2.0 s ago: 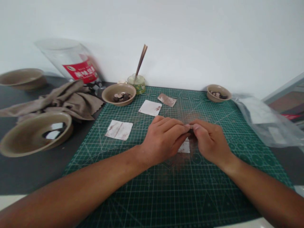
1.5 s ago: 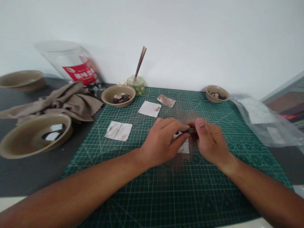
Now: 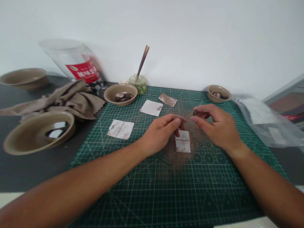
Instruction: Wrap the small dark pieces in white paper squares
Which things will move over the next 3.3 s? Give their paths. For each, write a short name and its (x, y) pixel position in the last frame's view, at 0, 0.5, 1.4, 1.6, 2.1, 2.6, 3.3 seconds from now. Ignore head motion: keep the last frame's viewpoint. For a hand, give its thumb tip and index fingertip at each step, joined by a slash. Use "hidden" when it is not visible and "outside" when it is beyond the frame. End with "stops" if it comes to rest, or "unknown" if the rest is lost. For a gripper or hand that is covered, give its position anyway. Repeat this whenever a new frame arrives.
small dark piece: (196, 113) hidden hidden hidden hidden (187, 118) (184, 124)
left hand: (183, 121)/(186, 124) (174, 114)/(177, 118) (173, 111)/(177, 119) (172, 111)/(176, 118) (173, 112)/(176, 119) (183, 125)/(182, 116) (183, 127)/(185, 121)
right hand: (193, 118)/(192, 111) (200, 115)/(198, 116) (206, 107)/(207, 109) (207, 106)/(207, 108) (205, 106)/(206, 110) (192, 118)/(196, 122) (191, 122)/(189, 125)

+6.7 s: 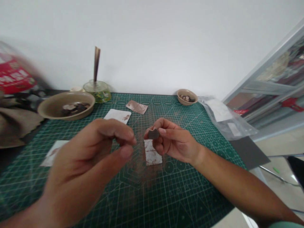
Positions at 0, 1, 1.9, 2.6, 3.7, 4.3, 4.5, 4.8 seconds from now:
small dark piece: (154, 134) (148, 139) (148, 143) (147, 143) (150, 142) (150, 141) stops
left hand: (126, 145)/(126, 138) (149, 143)/(150, 139) (143, 137)/(149, 140) (154, 146)/(148, 142) (153, 147)/(150, 139) (153, 147)/(152, 138) (152, 145)/(152, 138) (150, 142)/(151, 136)
right hand: (160, 130)/(158, 131) (151, 137)/(153, 137) (150, 141)/(153, 139) (150, 140)/(153, 139) (152, 138)/(154, 138) (153, 136)/(153, 139) (149, 140)/(153, 138) (149, 138)/(152, 139)

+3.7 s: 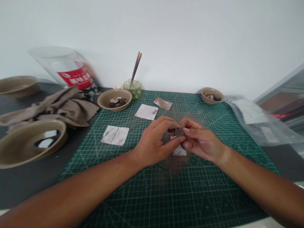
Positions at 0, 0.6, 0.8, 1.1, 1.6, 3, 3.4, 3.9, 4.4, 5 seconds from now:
small dark piece: (180, 132) (180, 132) (179, 131) (178, 130) (170, 122) (158, 111) (158, 111) (179, 131) (187, 149) (189, 154)
creased, smudged white paper square: (180, 150) (180, 150) (180, 150) (180, 150) (180, 150) (170, 135) (170, 132) (194, 98) (192, 100) (192, 100)
left hand: (182, 137)/(181, 130) (182, 137)/(182, 130) (180, 135)/(182, 129) (178, 133)/(180, 128) (173, 126)/(171, 121) (164, 113)/(161, 114) (164, 113)/(161, 114) (181, 136)/(179, 129) (191, 157)/(189, 147) (192, 162)/(191, 152)
right hand: (183, 129)/(183, 129) (185, 127)/(182, 130) (182, 130)/(182, 130) (179, 129)/(180, 130) (182, 149)/(175, 132) (181, 141)/(179, 144) (182, 136)/(179, 138) (196, 104)/(196, 107) (178, 113)/(178, 103) (152, 116)/(152, 106)

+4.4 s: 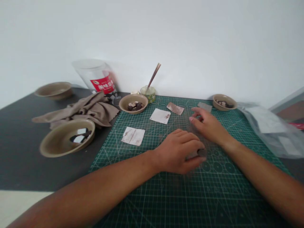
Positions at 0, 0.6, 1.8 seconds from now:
small dark piece: (201, 153) (204, 158) (196, 137)
white paper square with a stained corner: (161, 116) (160, 115) (191, 151)
left hand: (205, 161)/(203, 151) (208, 166)/(206, 156) (200, 143)/(197, 134)
right hand: (191, 118)/(191, 109) (165, 120)/(165, 110) (199, 132)/(191, 131)

